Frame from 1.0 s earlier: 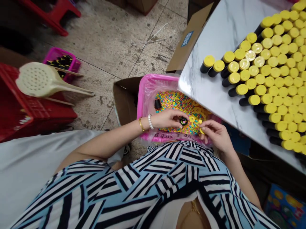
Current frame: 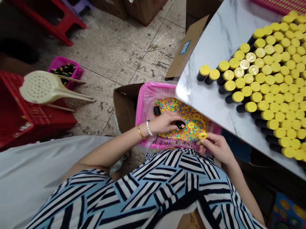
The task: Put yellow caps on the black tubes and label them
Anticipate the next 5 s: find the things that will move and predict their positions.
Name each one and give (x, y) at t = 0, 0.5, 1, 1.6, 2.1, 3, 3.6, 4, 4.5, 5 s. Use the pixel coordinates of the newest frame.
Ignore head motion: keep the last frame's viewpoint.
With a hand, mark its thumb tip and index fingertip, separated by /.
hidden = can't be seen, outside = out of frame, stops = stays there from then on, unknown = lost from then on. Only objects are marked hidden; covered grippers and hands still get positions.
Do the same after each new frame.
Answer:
black tube: (179, 125) (179, 122) (179, 123) (179, 124) (182, 123) (200, 105) (199, 102) (200, 102) (201, 103) (201, 99)
yellow cap: (203, 135) (200, 142) (200, 145) (206, 146) (207, 139) (214, 118) (204, 101) (203, 99) (205, 100) (204, 103)
left hand: (179, 128)/(184, 123) (178, 125)/(182, 121) (178, 123)/(180, 123) (178, 126)/(183, 123) (181, 130)/(184, 122) (196, 110)/(203, 101) (199, 107)/(204, 98) (205, 95)/(211, 96) (205, 108)/(210, 96) (205, 100)/(212, 98)
right hand: (201, 141)/(200, 144) (200, 154)/(197, 140) (198, 150)/(198, 144) (206, 149)/(206, 146) (210, 136)/(210, 133) (216, 117)/(216, 110) (207, 97)/(209, 98) (205, 96)/(209, 98) (219, 101)/(215, 95) (204, 96)/(204, 92)

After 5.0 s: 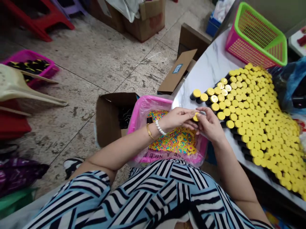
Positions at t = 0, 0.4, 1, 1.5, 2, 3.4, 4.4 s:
black tube: (194, 114) (193, 111) (193, 107) (190, 105) stops
yellow cap: (196, 117) (198, 110) (195, 104) (193, 101) stops
black tube: (150, 120) (150, 120) (149, 123) (149, 125) (170, 137) (173, 142) (198, 121)
yellow cap: hidden hidden hidden hidden (185, 145) (192, 149) (206, 125)
left hand: (198, 115)/(204, 114) (199, 108)/(204, 108) (198, 109)/(200, 103) (149, 128)/(149, 120) (167, 137)/(168, 136) (173, 143)/(176, 141) (198, 124)/(202, 120)
right hand: (197, 112)/(197, 108) (202, 108)/(201, 99) (182, 147)/(176, 142) (185, 144)/(182, 140) (187, 148)/(182, 145) (194, 150)/(193, 145) (210, 125)/(209, 122)

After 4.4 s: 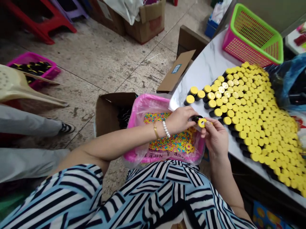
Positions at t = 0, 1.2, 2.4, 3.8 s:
black tube: (195, 119) (199, 122) (194, 122) (201, 115)
yellow cap: (202, 122) (201, 119) (199, 121) (204, 111)
left hand: (195, 122)/(199, 118) (204, 118)/(205, 122) (200, 127)/(201, 120) unknown
right hand: (206, 122)/(205, 120) (203, 117)/(205, 118) (201, 118)/(202, 118) (199, 147)/(199, 140)

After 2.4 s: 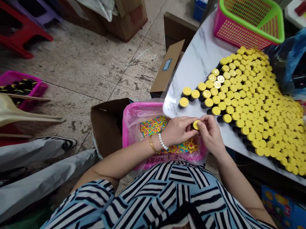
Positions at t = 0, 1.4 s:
pink basket of colorful beads: (164, 135) (166, 144)
black tube: (192, 127) (198, 118)
yellow cap: (197, 125) (201, 113)
right hand: (199, 122)/(200, 122) (200, 151)/(200, 144)

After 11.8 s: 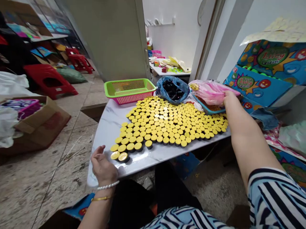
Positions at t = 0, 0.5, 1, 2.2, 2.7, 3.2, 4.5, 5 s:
pink basket of colorful beads: hidden hidden (209, 55) outside (143, 217) outside stops
bunch of yellow caps: hidden hidden hidden (147, 211) (147, 211) (147, 211) (149, 216) (147, 222)

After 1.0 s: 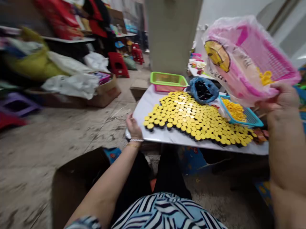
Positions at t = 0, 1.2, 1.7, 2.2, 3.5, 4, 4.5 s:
pink basket of colorful beads: (249, 60) (90, 213) (148, 177) (141, 180) stops
bunch of yellow caps: hidden (155, 168) (155, 168) (155, 168) (156, 172) (154, 174) (170, 162)
right hand: (260, 87)/(266, 81) (144, 193)/(144, 189) (181, 182)/(187, 166) (159, 184)/(156, 179) (160, 162)/(157, 161) (156, 165)/(155, 163) (175, 152)/(174, 147)

